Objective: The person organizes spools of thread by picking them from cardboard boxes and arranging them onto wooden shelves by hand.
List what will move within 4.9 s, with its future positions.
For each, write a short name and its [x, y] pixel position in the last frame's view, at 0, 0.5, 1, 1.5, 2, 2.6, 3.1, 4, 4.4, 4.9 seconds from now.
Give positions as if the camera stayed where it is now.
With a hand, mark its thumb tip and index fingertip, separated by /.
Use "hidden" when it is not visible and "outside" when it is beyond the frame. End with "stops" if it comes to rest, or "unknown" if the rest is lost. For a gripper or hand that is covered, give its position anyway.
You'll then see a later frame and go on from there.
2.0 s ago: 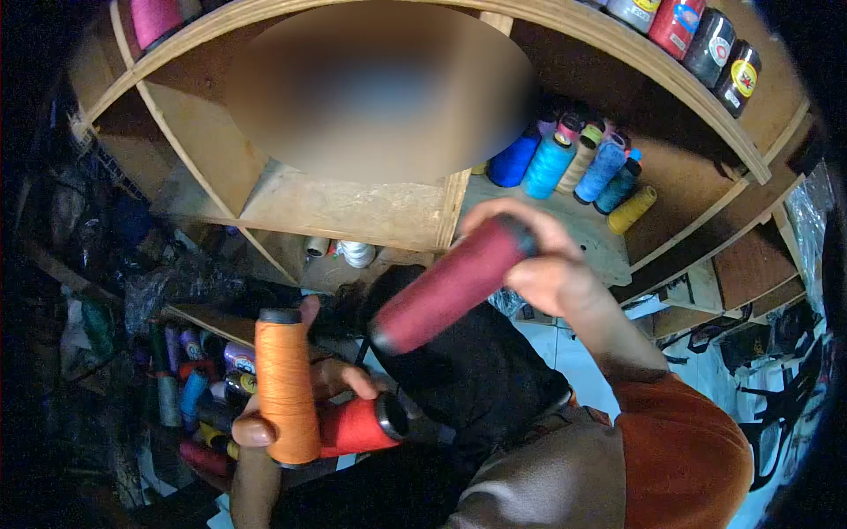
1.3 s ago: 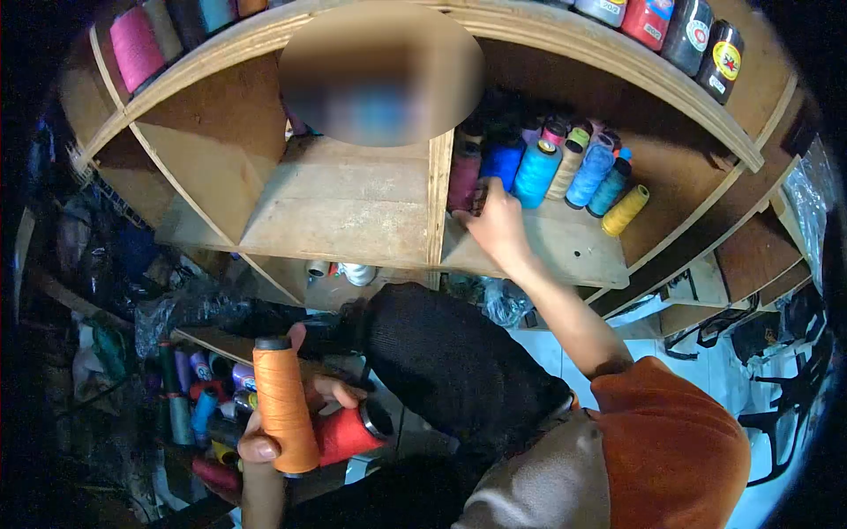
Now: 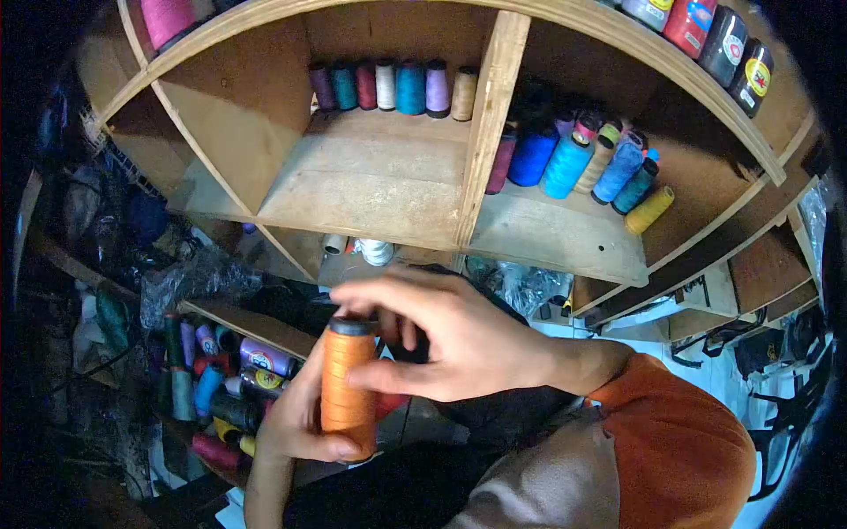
orange thread spool: [348, 389] [556, 185] [497, 180] [503, 163] stops
red thread spool: [386, 394] [299, 386] [293, 351] [435, 297] [500, 206] [488, 218] stops
wrapped brown spool with yellow label: hidden hidden hidden hidden [267, 382] [267, 382] [267, 382] [265, 382] [212, 358] [605, 100]
wrapped gray thread spool: hidden hidden hidden hidden hidden [241, 413] [241, 413] [208, 432] [255, 413] hidden
left hand: [356, 451]/[353, 324] [303, 387]/[281, 296] [301, 363]/[259, 303] [366, 421]/[273, 280] [120, 386]/[76, 365] [230, 418]/[211, 402] [233, 397]/[201, 398] [192, 408]/[184, 403] [235, 378]/[220, 391] [209, 347]/[191, 339]
right hand: [364, 379]/[339, 295] [588, 194]/[580, 126] [499, 178]/[514, 140] [477, 322]/[470, 226] [503, 214]/[509, 172] [470, 261]/[483, 237] [299, 361]/[281, 342] [262, 391]/[234, 371] [197, 364]/[170, 320] [674, 138]/outside

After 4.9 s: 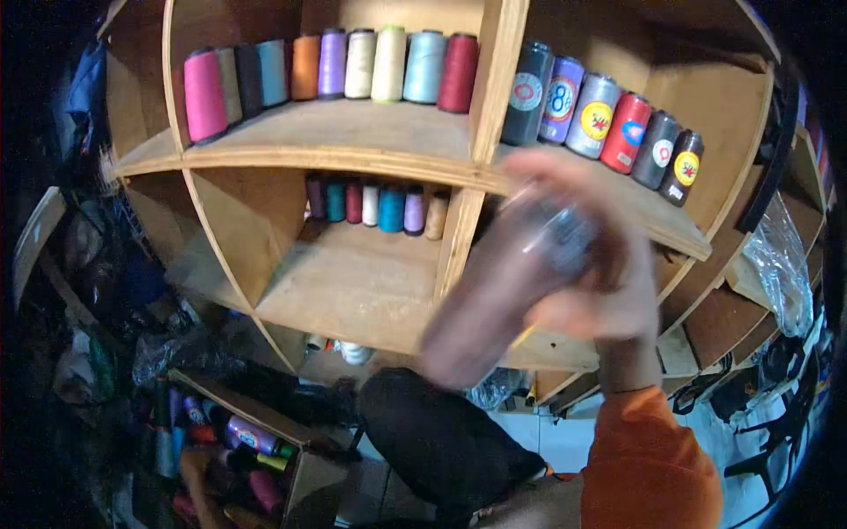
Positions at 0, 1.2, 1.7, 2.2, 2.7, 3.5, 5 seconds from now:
wrapped brown spool with yellow label: [503, 288] [566, 107] stops
wrapped white spool with black label: hidden [212, 364] [369, 265] [627, 121] [608, 124] stops
wrapped gray thread spool: hidden [204, 443] [327, 384] [308, 383] [285, 364] [353, 318] hidden
left hand: [202, 415]/[183, 404] [226, 424]/[206, 336] [345, 305]/[342, 228] [345, 327]/[310, 237] [307, 305]/[276, 240] [279, 277]/[311, 257] [175, 255]/[172, 217]
right hand: [528, 311]/[510, 161] [413, 314]/[374, 217] [431, 275]/[356, 244] [645, 139]/[627, 105] [607, 129]/[613, 127] [376, 380]/[374, 313] [673, 159]/[668, 151]

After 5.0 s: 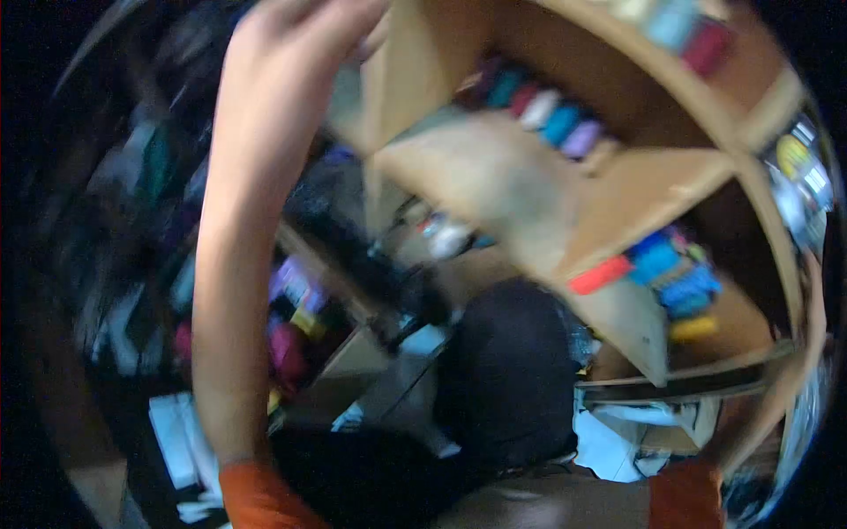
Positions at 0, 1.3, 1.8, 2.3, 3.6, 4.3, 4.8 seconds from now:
wrapped purple spool with 8 label: [299, 284] [401, 240] hidden [827, 263] hidden [819, 262] [819, 262]
teal thread spool: hidden [234, 282] hidden hidden [261, 246] [442, 228] [664, 277]
red thread spool: [245, 295] [245, 295] hidden hidden hidden hidden [445, 305]
left hand: [380, 0]/outside [452, 220]/[386, 178] [465, 192]/[458, 169] [451, 206]/[448, 179] [283, 266]/[262, 238] [378, 283]/[409, 257] [412, 282]/[417, 210]
right hand: [814, 251]/[810, 240] [451, 276]/[452, 188] unknown

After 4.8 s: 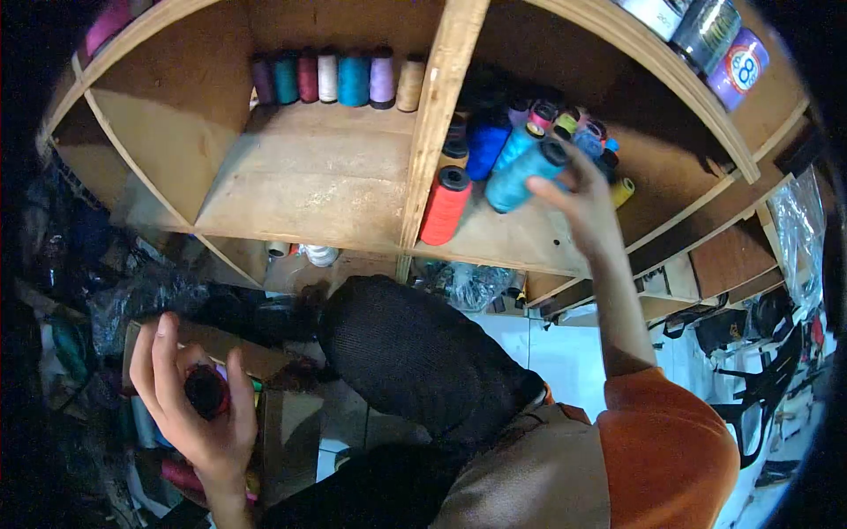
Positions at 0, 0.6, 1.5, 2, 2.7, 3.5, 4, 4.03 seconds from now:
teal thread spool: [525, 176] [478, 159] stops
red thread spool: [208, 391] [227, 387] [540, 174] [502, 171] stops
bright blue thread spool: hidden hidden hidden hidden [227, 376] [535, 178] [533, 185] [533, 185]
dark green spool with pink core: [148, 376] [148, 376] [148, 376] [148, 376] [148, 376] [154, 351] [295, 301] [347, 299]
left hand: [218, 359]/[157, 317] [234, 356]/[190, 310] [113, 269]/[108, 229] [183, 420]/[159, 397] [267, 407]/[212, 327] [165, 362]/[145, 346] [336, 352]/[289, 256] [375, 355]/[330, 245]
right hand: [531, 181]/[544, 142] [471, 194]/[493, 162] [525, 198]/[531, 176] [495, 194]/[517, 173] [303, 413]/[273, 314] [522, 197]/[547, 169] [516, 235]/[543, 177] [509, 259]/[529, 192]

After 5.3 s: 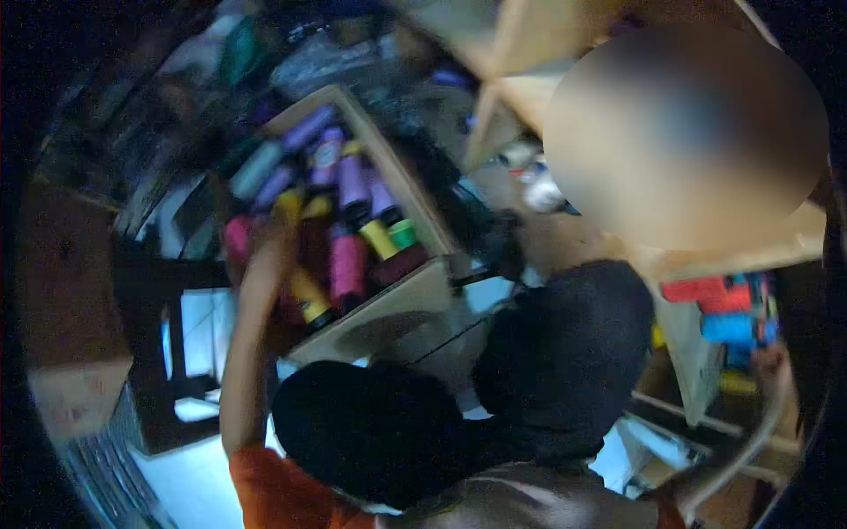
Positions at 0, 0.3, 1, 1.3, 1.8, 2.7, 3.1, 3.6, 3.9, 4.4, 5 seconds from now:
bright yellow thread spool: [287, 206] [287, 204] [493, 234] [507, 231] [714, 377] [745, 403] [738, 357] [731, 354] stops
maroon thread spool: [314, 246] [314, 246] hidden hidden hidden hidden hidden [682, 300] [710, 390] [739, 387] [746, 388]
pink thread spool: [347, 267] [347, 267] [347, 267] [347, 270] [428, 238] [403, 246] [349, 221] [661, 394] [678, 424] [639, 388] [676, 428]
left hand: [287, 247]/[283, 216] [305, 221]/[285, 202] [358, 238]/[323, 187] [365, 265]/[317, 198] [403, 209]/[387, 123] [403, 262]/[410, 214] [330, 202]/[318, 163] [662, 384]/[665, 240] [683, 480]/[700, 404] [643, 445]/[670, 378] [661, 484]/[740, 396]
right hand: [753, 338]/[759, 326] [711, 365]/[723, 336] [547, 244]/[544, 184] [566, 238]/[559, 181] [722, 430]/[730, 319] [760, 411]/[779, 379] [745, 369]/[762, 350] [757, 380]/[788, 332] [709, 423]/[729, 368] [742, 392]/[757, 378] [706, 456]/[729, 388]

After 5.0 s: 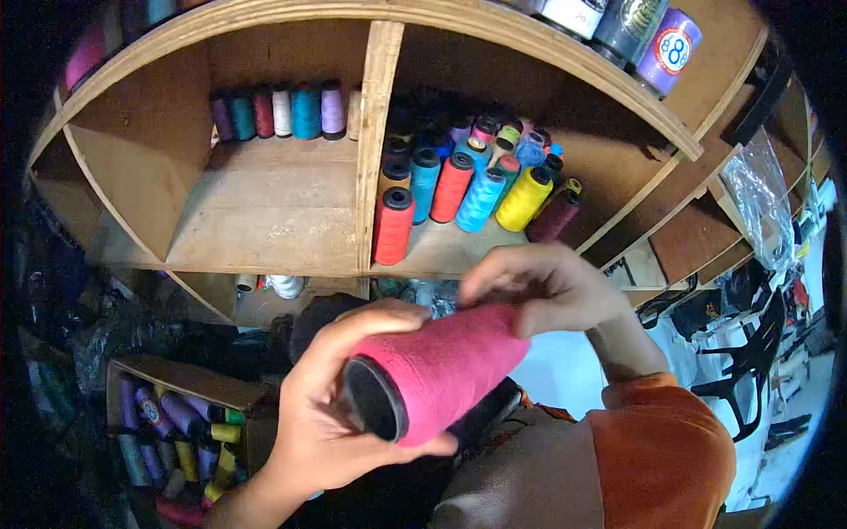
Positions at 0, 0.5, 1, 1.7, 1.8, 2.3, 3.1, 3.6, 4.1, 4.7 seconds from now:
pink thread spool: [441, 373] [527, 243] [429, 216] hidden hidden hidden [419, 221] stops
maroon thread spool: [253, 430] [253, 430] [253, 430] [253, 430] [254, 439] [230, 440] [466, 306] [471, 227] [456, 222] [457, 221]
golden yellow thread spool: [234, 507] [234, 507] [234, 507] [220, 495] [219, 493] [210, 485] [236, 446] [492, 446] [571, 410] [591, 402]
bright pink thread spool: [232, 518] [232, 518] [232, 518] [232, 518] [226, 513] [217, 499] [234, 464] [466, 466] [523, 413] [548, 237]
left hand: [448, 446]/[410, 317] [252, 353]/[206, 274] [202, 471]/[186, 459] [227, 479]/[201, 477] [232, 481]/[203, 483] [233, 482]/[217, 518] [250, 423]/[241, 460] [500, 428]/[466, 461] [585, 385]/[535, 401] [598, 375]/[555, 368]
right hand: [504, 357]/[453, 286] [547, 244]/[537, 216] [429, 217]/[422, 183] [205, 447]/[200, 443] [207, 436]/[208, 435] [208, 454]/[191, 428] [459, 322]/[451, 298] [483, 225]/[464, 195] [484, 235]/[461, 195] [556, 245]/[537, 211]

